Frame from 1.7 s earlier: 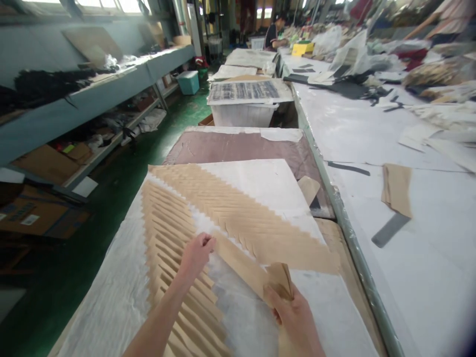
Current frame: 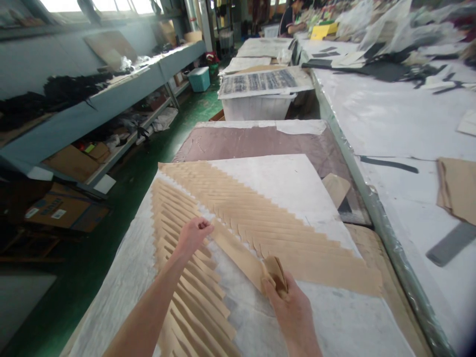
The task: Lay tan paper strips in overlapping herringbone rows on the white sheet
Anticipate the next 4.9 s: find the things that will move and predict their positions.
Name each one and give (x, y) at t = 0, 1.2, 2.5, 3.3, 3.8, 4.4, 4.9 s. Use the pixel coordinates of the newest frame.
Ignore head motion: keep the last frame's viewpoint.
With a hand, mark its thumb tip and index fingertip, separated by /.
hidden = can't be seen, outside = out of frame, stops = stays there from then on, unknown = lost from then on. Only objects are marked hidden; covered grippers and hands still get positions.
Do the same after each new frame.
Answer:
bundle of tan paper strips: (277, 278) (274, 277) (277, 274) (285, 348) (284, 344) (291, 303) (285, 295)
tan paper strip: hidden hidden hidden hidden (289, 347) (244, 272) (241, 267)
left hand: (212, 226)/(209, 230) (213, 229)/(207, 231) (212, 229)/(208, 231) (282, 310)/(271, 310) (265, 292)/(260, 290) (214, 239)/(212, 246) (213, 235)/(210, 243)
right hand: (267, 278)/(271, 276) (269, 279)/(272, 283) (272, 280)/(276, 277) (276, 317)/(262, 332) (269, 308)/(261, 311) (278, 299)/(280, 298) (276, 294)/(278, 293)

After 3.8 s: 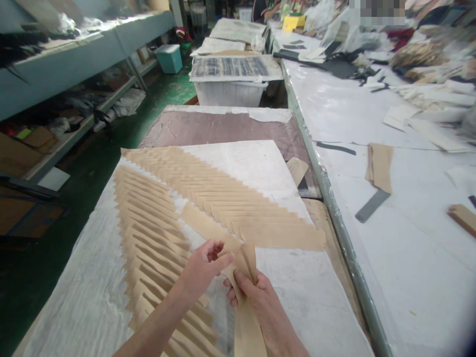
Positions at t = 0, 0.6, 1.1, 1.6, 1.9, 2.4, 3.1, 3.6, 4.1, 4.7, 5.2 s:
bundle of tan paper strips: (247, 293) (256, 264) (252, 259) (251, 257) (248, 257) (269, 275) (258, 298) (257, 304) (253, 298) (270, 293) (262, 270)
tan paper strip: (237, 278) (209, 237) (207, 234) (209, 234) (208, 234) (215, 242) (215, 242) (215, 242) (215, 242) hidden hidden
tan paper strip: hidden hidden hidden hidden hidden hidden hidden (243, 291) (239, 289) (229, 278) (220, 252)
left hand: (232, 257)/(229, 257) (187, 220)/(186, 227) (186, 216)/(183, 225) (186, 218)/(183, 226) (186, 218)/(183, 226) (188, 220)/(185, 215) (250, 279)/(243, 280) (239, 276)/(240, 284) (235, 274)/(232, 290) (204, 254)/(205, 259) (190, 231)/(187, 238)
right hand: (235, 267)/(229, 273) (246, 262)/(248, 262) (244, 259)/(247, 259) (244, 260)/(249, 262) (245, 261)/(248, 261) (255, 276)/(259, 277) (247, 292)/(240, 305) (245, 286)/(237, 293) (240, 290)/(234, 291) (252, 296)/(255, 294) (251, 271)/(255, 266)

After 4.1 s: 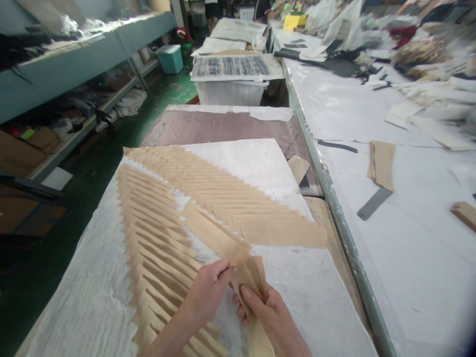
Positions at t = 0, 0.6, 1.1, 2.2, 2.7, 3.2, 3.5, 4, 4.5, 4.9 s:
bundle of tan paper strips: (255, 294) (271, 288) (264, 267) (259, 270) (255, 270) (256, 270) (262, 270) (260, 269) (280, 296) (272, 282)
tan paper strip: (241, 285) (231, 274) (222, 248) (221, 249) (216, 247) (221, 253) (225, 256) (225, 253) (230, 258) (230, 257)
left hand: (237, 269)/(234, 285) (206, 250)/(207, 255) (192, 228)/(189, 235) (194, 229)/(189, 238) (187, 224)/(179, 224) (200, 252)/(210, 239) (201, 255)/(210, 240) (210, 252)/(212, 238) (212, 255)/(212, 240) (213, 255)/(213, 241)
right hand: (242, 285)/(236, 287) (254, 291)/(257, 290) (253, 267)/(257, 263) (253, 273)/(256, 272) (254, 275)/(256, 275) (256, 276)/(257, 274) (256, 275)/(260, 271) (257, 276)/(260, 275) (270, 300)/(274, 289) (261, 278)/(268, 270)

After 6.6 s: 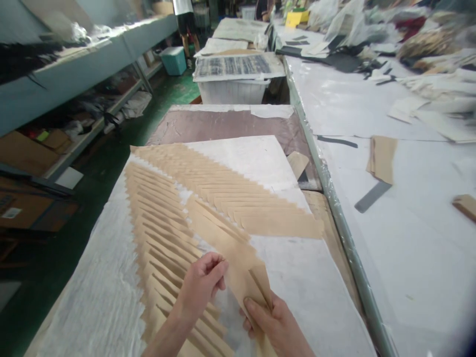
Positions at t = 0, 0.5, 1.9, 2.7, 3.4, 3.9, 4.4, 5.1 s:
bundle of tan paper strips: (260, 302) (273, 282) (268, 279) (293, 310) (264, 321) (267, 317) (278, 310) (279, 294)
tan paper strip: (239, 282) (229, 258) (226, 253) (236, 263) (236, 263) hidden hidden hidden
tan paper strip: hidden hidden hidden hidden hidden (254, 302) (243, 291) (234, 269)
left hand: (227, 260)/(225, 268) (199, 236)/(199, 244) (199, 233)/(196, 240) (211, 257)/(213, 250) (253, 301)/(241, 300) (246, 283)/(245, 283) (219, 261)/(211, 272) (205, 243)/(200, 252)
right hand: (245, 297)/(242, 295) (262, 279)/(264, 275) (261, 279)/(265, 279) (283, 302)/(278, 313) (255, 307)/(242, 335) (259, 301)/(245, 309) (268, 306)/(261, 300) (268, 291)/(276, 292)

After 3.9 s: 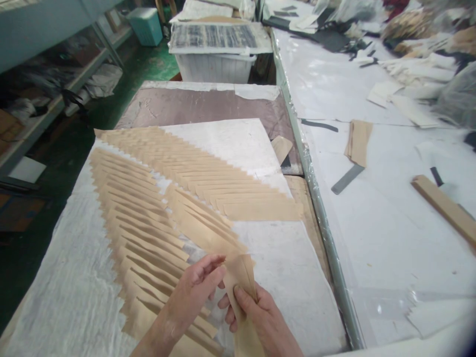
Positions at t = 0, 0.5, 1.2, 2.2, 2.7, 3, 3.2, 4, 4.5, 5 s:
bundle of tan paper strips: (246, 297) (257, 289) (260, 274) (259, 275) (271, 284) (258, 298) (240, 317) (264, 312) (265, 307) (266, 301)
tan paper strip: (233, 286) (223, 276) (216, 255) (216, 253) (218, 260) (218, 260) (218, 260) hidden hidden hidden
tan paper strip: hidden hidden hidden hidden hidden hidden hidden (227, 292) (227, 286) (220, 273)
left hand: (226, 268)/(226, 268) (200, 249)/(192, 260) (186, 232)/(182, 241) (188, 233)/(182, 242) (180, 230)/(174, 223) (202, 272)/(202, 266) (236, 305)/(224, 311) (199, 262)/(199, 269) (193, 249)/(190, 261) (191, 245)/(188, 258)
right hand: (238, 284)/(225, 292) (247, 287)/(243, 281) (250, 272)/(258, 272) (250, 273)/(256, 274) (265, 287)/(271, 281) unknown

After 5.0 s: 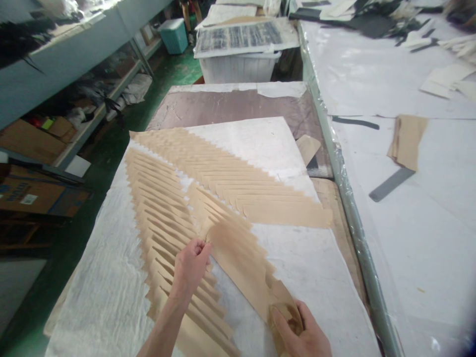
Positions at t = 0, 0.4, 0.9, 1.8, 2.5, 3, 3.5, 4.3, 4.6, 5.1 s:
bundle of tan paper strips: (287, 312) (286, 313) (286, 308) (292, 355) (284, 350) hidden hidden (293, 330) (293, 330) outside
tan paper strip: hidden hidden hidden hidden (264, 319) (251, 295) (249, 289) (246, 289) (249, 290) (255, 296)
left hand: (210, 243)/(206, 255) (212, 245)/(208, 256) (210, 246)/(205, 253) (288, 324)/(280, 326) (256, 293)/(249, 308) (216, 257)/(213, 266) (216, 253)/(211, 263) (215, 255)/(206, 253) (217, 262)/(223, 255) (218, 262)/(224, 253)
right hand: (277, 306)/(282, 309) (279, 305)/(283, 307) (280, 304)/(285, 307) (286, 330)/(271, 351) (275, 324)/(266, 329) unknown

